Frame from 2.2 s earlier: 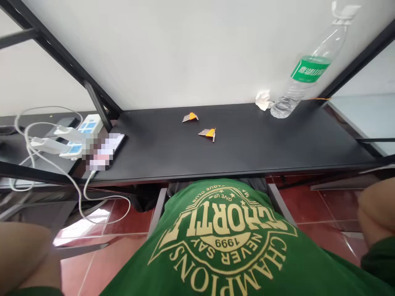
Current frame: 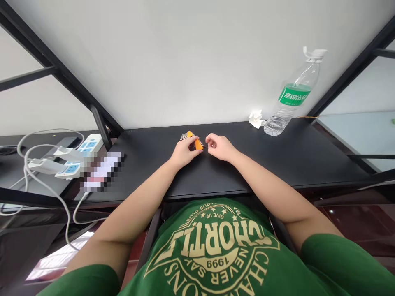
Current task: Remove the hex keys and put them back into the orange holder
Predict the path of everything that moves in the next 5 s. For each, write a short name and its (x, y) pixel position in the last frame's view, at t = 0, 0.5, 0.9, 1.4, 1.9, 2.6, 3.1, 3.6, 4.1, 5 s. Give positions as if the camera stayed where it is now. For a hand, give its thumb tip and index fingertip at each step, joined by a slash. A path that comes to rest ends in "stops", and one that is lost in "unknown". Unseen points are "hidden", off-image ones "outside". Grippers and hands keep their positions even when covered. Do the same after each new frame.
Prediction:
orange hex key holder: (198, 145) (200, 147) (196, 147) (197, 147) (202, 149) (196, 146) (202, 149) (195, 145) (199, 148) (205, 150)
large silver hex key: hidden (205, 147) (220, 143) (212, 149) stops
medium silver hex key: hidden hidden hidden hidden (206, 147) (211, 147) (213, 148) stops
small silver hex key: hidden hidden hidden hidden hidden hidden (207, 146) (216, 143) hidden hidden
left hand: (201, 151)/(200, 140) (202, 151)/(203, 143) (199, 152)/(198, 141) (201, 153)/(200, 142) (205, 155)/(206, 144) (200, 151)/(199, 140) (205, 154)/(205, 143) (199, 150)/(198, 139) (201, 153)/(201, 140) (207, 156)/(207, 145)
right hand: (210, 150)/(208, 146) (210, 148)/(207, 147) (225, 145)/(226, 145) (217, 150)/(219, 151) (209, 150)/(206, 149) (218, 152)/(218, 150) (209, 149)/(208, 146) (224, 144)/(221, 144) (216, 148)/(215, 148) (208, 148)/(209, 151)

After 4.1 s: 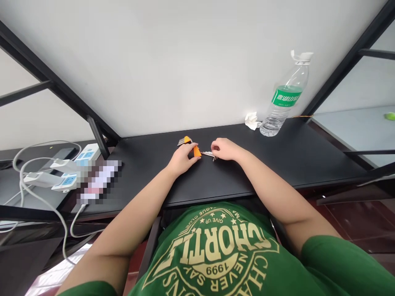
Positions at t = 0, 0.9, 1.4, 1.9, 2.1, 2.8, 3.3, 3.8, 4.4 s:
largest silver hex key: (208, 155) (208, 155) (208, 155) (208, 155) (208, 155) (208, 155) (208, 155) (209, 156) (200, 157)
thin silver hex key: hidden hidden hidden (204, 146) (214, 145) (218, 147) hidden hidden hidden
right hand: (213, 152)/(212, 152) (205, 152)/(206, 155) (203, 152)/(209, 157) (206, 146)/(213, 152) (216, 143)/(221, 149) (222, 147)/(223, 147) (216, 156)/(215, 154) (215, 155)/(216, 157) (213, 156)/(209, 158)

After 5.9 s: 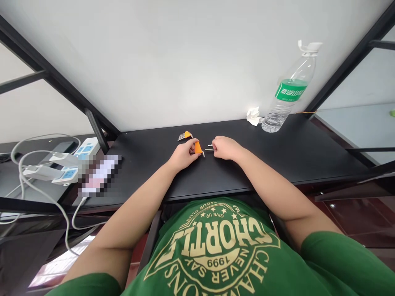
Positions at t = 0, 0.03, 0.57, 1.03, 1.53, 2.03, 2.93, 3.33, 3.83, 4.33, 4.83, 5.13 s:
right hand: (217, 152)/(216, 152) (217, 152)/(216, 151) (211, 153)/(203, 154) (213, 151)/(201, 150) (213, 153)/(201, 150) (209, 151)/(201, 149) (202, 151)/(207, 155) (203, 150)/(205, 153) (218, 146)/(216, 147) (218, 147)/(218, 148) (212, 148)/(205, 145) (206, 148)/(200, 148)

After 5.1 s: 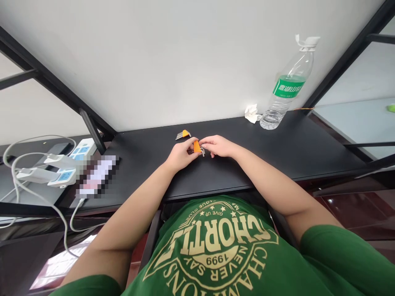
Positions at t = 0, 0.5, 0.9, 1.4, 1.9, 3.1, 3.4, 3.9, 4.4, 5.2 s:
right hand: (204, 146)/(198, 147) (203, 145)/(198, 146) (198, 146)/(203, 149) (202, 143)/(206, 145) (201, 145)/(207, 150) (210, 147)/(209, 148) (208, 147)/(207, 150) (208, 144)/(205, 148) (204, 147)/(205, 147) (201, 151)/(205, 153)

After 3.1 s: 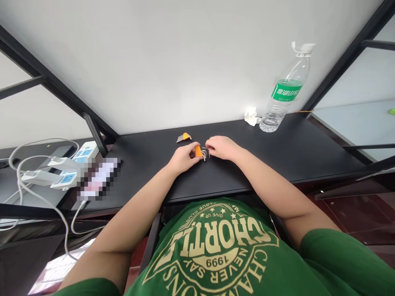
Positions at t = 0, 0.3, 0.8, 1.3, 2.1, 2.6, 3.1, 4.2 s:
right hand: (211, 150)/(210, 151) (208, 149)/(207, 153) (208, 147)/(205, 150) (204, 150)/(206, 150) (201, 154)/(206, 155) (200, 150)/(207, 153) (204, 153)/(208, 157) (202, 144)/(203, 142)

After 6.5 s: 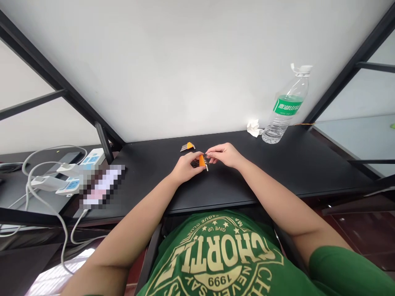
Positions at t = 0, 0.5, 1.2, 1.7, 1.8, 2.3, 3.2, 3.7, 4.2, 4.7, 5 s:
thin silver hex key: (205, 155) (205, 156) (209, 154) (211, 154) (213, 153) (220, 157) (206, 157) (206, 157) hidden hidden hidden
right hand: (207, 155)/(205, 155) (207, 155)/(204, 155) (205, 161)/(201, 161) (208, 152)/(212, 155) (212, 149)/(215, 152) (226, 159)/(225, 159) (211, 157)/(209, 160) (211, 155)/(208, 160) (207, 158)/(205, 159) (206, 153)/(211, 162) (222, 158)/(222, 157)

